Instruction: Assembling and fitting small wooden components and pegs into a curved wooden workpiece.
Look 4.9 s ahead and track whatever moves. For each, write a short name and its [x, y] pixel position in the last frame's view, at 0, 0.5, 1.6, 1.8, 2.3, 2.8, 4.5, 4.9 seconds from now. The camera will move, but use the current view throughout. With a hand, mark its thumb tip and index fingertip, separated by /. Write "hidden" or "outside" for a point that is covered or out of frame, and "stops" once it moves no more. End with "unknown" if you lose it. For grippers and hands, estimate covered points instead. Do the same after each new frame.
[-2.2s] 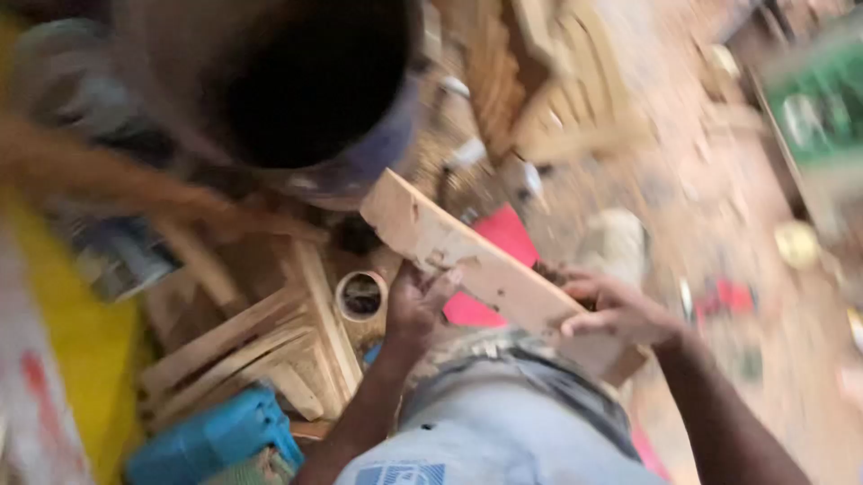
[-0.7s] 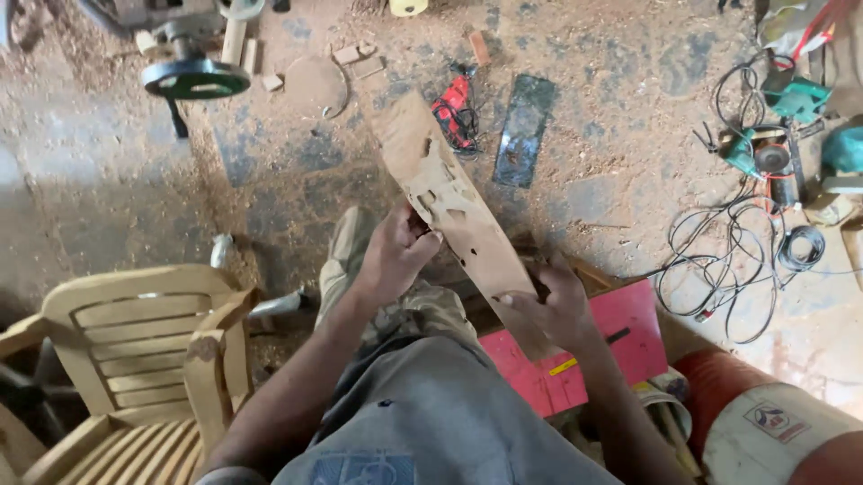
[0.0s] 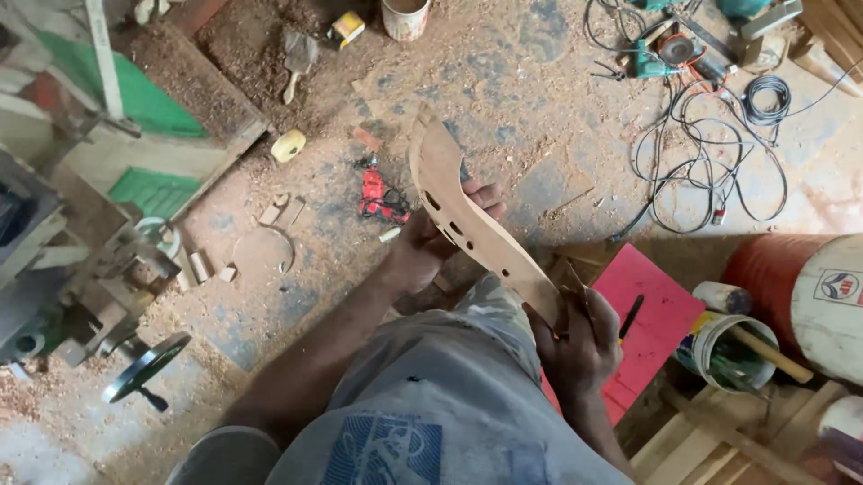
curved wooden workpiece with holes: [485, 240] [664, 33] [568, 114] [617, 105] [605, 109] [578, 152] hidden [592, 93]
small flat metal scraper: [576, 279] [732, 91] outside outside [444, 115] [442, 172] stops
left hand: [467, 237]/[473, 187] [658, 26]/outside [570, 85]/[564, 145] [610, 79]/[617, 137] [587, 104]/[596, 127] [576, 140]/[582, 167] [598, 71]/[608, 81] [593, 92]/[593, 102]
right hand: [531, 307]/[566, 291] [741, 71]/[770, 35] outside outside [465, 107]/[457, 122] [455, 170]/[451, 182] [552, 48]/[556, 48] [538, 81]/[536, 82]

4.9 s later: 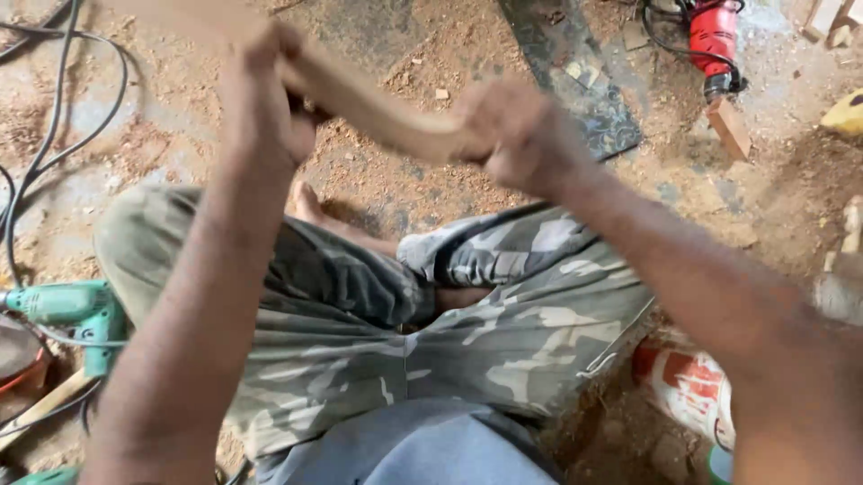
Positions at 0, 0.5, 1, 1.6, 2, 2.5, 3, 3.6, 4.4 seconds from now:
curved wooden workpiece with holes: [303, 67] [270, 99] [270, 101] [303, 53] [328, 58] [362, 42] [235, 65] [216, 83] [220, 82]
thin wood sliver: hidden [472, 92] hidden hidden hidden [463, 182] [476, 176] [406, 117] hidden
left hand: [300, 66]/[292, 60] [314, 99]/[298, 105] [289, 77]/[293, 100] [282, 64]/[284, 72] [352, 77]/[341, 109] [359, 74]/[388, 64] [291, 97]/[264, 33] [283, 104]/[245, 49] [267, 117]/[241, 45]
right hand: [471, 136]/[478, 129] [476, 95]/[465, 85] [468, 78]/[465, 69] [418, 120]/[416, 109] [395, 176]/[400, 157] [469, 169]/[471, 161] [492, 179]/[495, 168] [411, 121]/[420, 119] [410, 140]/[419, 120]

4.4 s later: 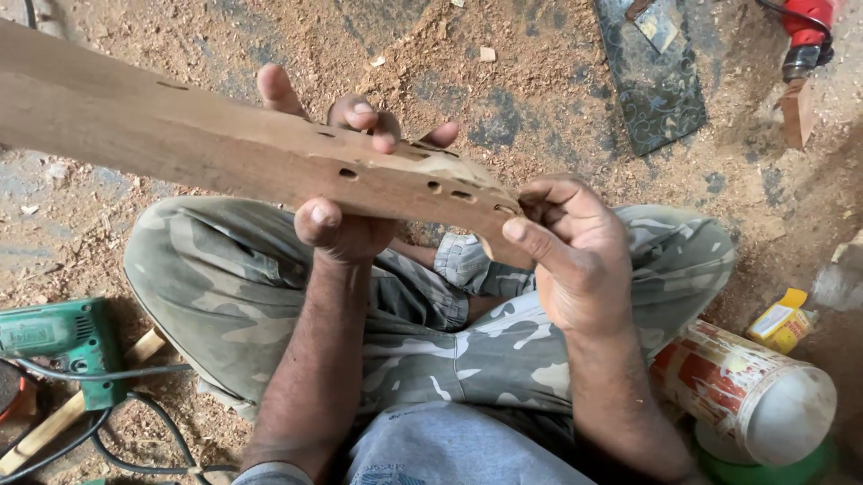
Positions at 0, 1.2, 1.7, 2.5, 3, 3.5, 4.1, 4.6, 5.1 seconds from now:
curved wooden workpiece with holes: [256, 151] [319, 128] [273, 86] [238, 86] [206, 84] [299, 86] [327, 100] [341, 117] [338, 116]
small square wood chip: [487, 54] [487, 54] [487, 54] [487, 54] [488, 56] [501, 50] [531, 126] hidden hidden
left hand: [335, 211]/[278, 79] [265, 144]/[331, 85] [390, 131]/[275, 92] [352, 114]/[282, 82] [312, 87]/[274, 62] [383, 109]/[350, 90] [397, 120]/[392, 114] [397, 118]/[329, 141] [395, 118]/[338, 145]
right hand: [520, 225]/[531, 191] [407, 263]/[482, 162] [485, 178]/[458, 141] [513, 80]/[502, 73] [496, 53]/[489, 45] [499, 51]/[497, 37] [528, 131]/[528, 112] outside outside

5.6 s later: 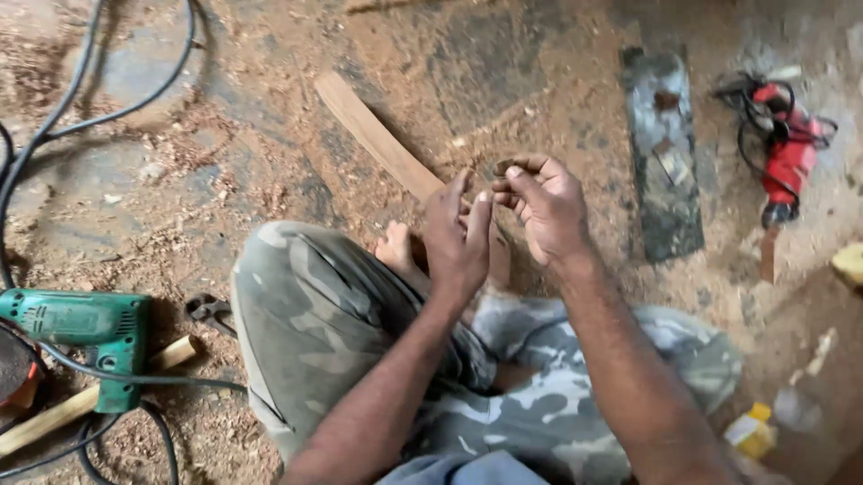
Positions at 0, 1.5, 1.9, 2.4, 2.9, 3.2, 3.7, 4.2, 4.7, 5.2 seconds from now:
small wood splinter: [502, 175] hidden [515, 270] [483, 265] [467, 265] [486, 267] [507, 297] [518, 306] [527, 288] [487, 264]
left hand: [491, 205]/[452, 176] [495, 306]/[483, 309] [485, 281]/[498, 291] [482, 271]/[488, 271] [473, 267]/[476, 268] [481, 274]/[489, 284] [500, 303]/[492, 304] [504, 308]/[496, 307] [496, 276]/[502, 283] [479, 267]/[487, 271]
right hand: [516, 172]/[512, 163] [501, 314]/[505, 311] [520, 286]/[513, 292] [494, 275]/[498, 263] [493, 278]/[496, 273] [505, 282]/[502, 281] [509, 310]/[509, 309] [512, 316]/[517, 315] [517, 301]/[516, 305] [495, 275]/[498, 268]

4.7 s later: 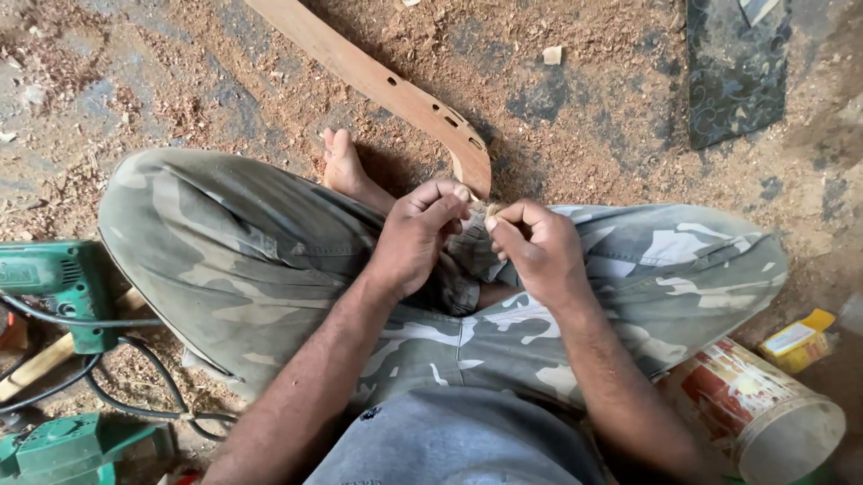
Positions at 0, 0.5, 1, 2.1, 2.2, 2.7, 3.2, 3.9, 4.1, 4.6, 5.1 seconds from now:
small wood splinter: [492, 210] [451, 187] [454, 134] [385, 78] [390, 76] [417, 165] [452, 120] [455, 123] [458, 115] [456, 117] [463, 138]
left hand: [461, 195]/[470, 203] [439, 184]/[451, 189] [422, 183]/[435, 171] [383, 164]/[391, 144] [384, 166]/[392, 145] [408, 173]/[413, 158] [407, 174]/[411, 155] [407, 171]/[409, 152] [408, 171]/[411, 153] [404, 173]/[410, 153] [438, 181]/[446, 148]
right hand: [491, 224]/[491, 228] [455, 195]/[460, 185] [464, 137]/[467, 129] [388, 80]/[390, 68] [388, 78]/[393, 57] [421, 162]/[424, 152] [459, 120]/[465, 115] [458, 126]/[464, 104] [462, 114]/[468, 95] [455, 120]/[465, 112] [448, 198]/[450, 193]

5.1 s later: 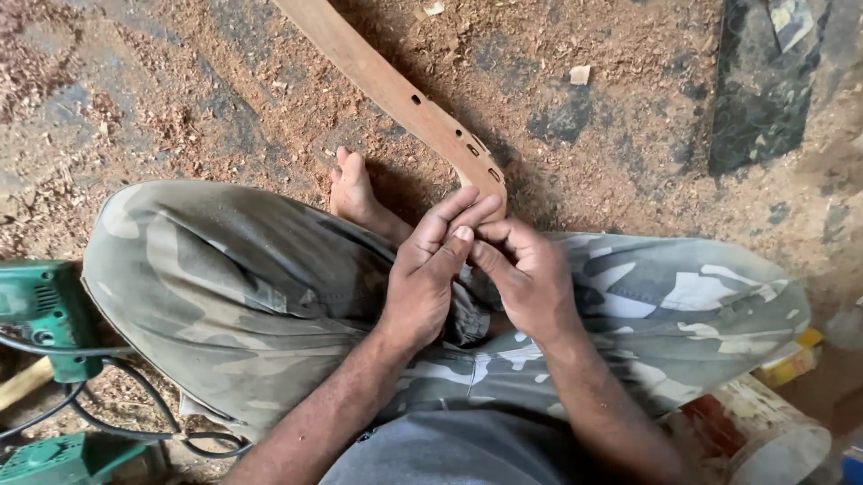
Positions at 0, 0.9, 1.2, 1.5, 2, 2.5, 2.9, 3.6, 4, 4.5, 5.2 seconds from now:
curved wooden workpiece with holes: [384, 84] [384, 84] [384, 84] [384, 84] [384, 84] [384, 84] [340, 64] [402, 91] [433, 166] [418, 153] [343, 135]
small wood splinter: [486, 174] [500, 222] [490, 232] [481, 251] [486, 241] [491, 230] [533, 210] [596, 251] [643, 281] [546, 261] hidden
left hand: [463, 231]/[471, 190] [493, 226]/[498, 220] [486, 240]/[481, 228] [475, 258]/[472, 250] [469, 263]/[465, 258] [476, 224]/[472, 207] [389, 56]/[324, 54] [391, 226]/[476, 22] [434, 184]/[438, 114] [442, 185]/[373, 128] [439, 218]/[352, 147]
right hand: [471, 245]/[471, 237] [506, 230]/[503, 218] [493, 245]/[499, 241] [485, 263]/[491, 261] [474, 263]/[486, 263] [503, 238]/[504, 228] [535, 208]/[533, 202] [601, 283]/[601, 271] [639, 284]/[643, 277] [559, 275]/[578, 258] [509, 259]/[519, 244]

